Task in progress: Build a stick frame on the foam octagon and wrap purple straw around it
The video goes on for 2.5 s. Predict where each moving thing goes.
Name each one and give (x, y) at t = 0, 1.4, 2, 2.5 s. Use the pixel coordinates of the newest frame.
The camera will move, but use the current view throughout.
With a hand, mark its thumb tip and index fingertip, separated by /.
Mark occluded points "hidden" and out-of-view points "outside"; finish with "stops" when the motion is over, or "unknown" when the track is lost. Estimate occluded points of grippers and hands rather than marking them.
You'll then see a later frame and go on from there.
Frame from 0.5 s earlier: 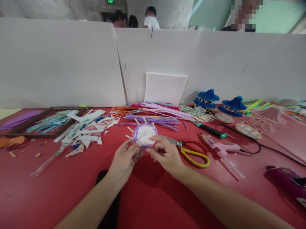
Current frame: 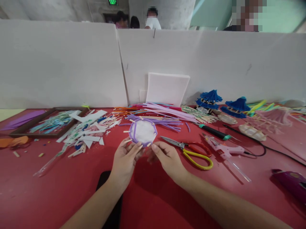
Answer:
white foam octagon with wooden sticks and purple trim: (143, 132) (143, 132) (148, 136) (152, 140)
left hand: (143, 143)/(134, 139) (142, 145)/(132, 141) (145, 145)/(138, 138) (148, 147)/(146, 139)
right hand: (151, 146)/(149, 152) (149, 147)/(149, 154) (189, 111)/(188, 118) (163, 131)/(165, 139)

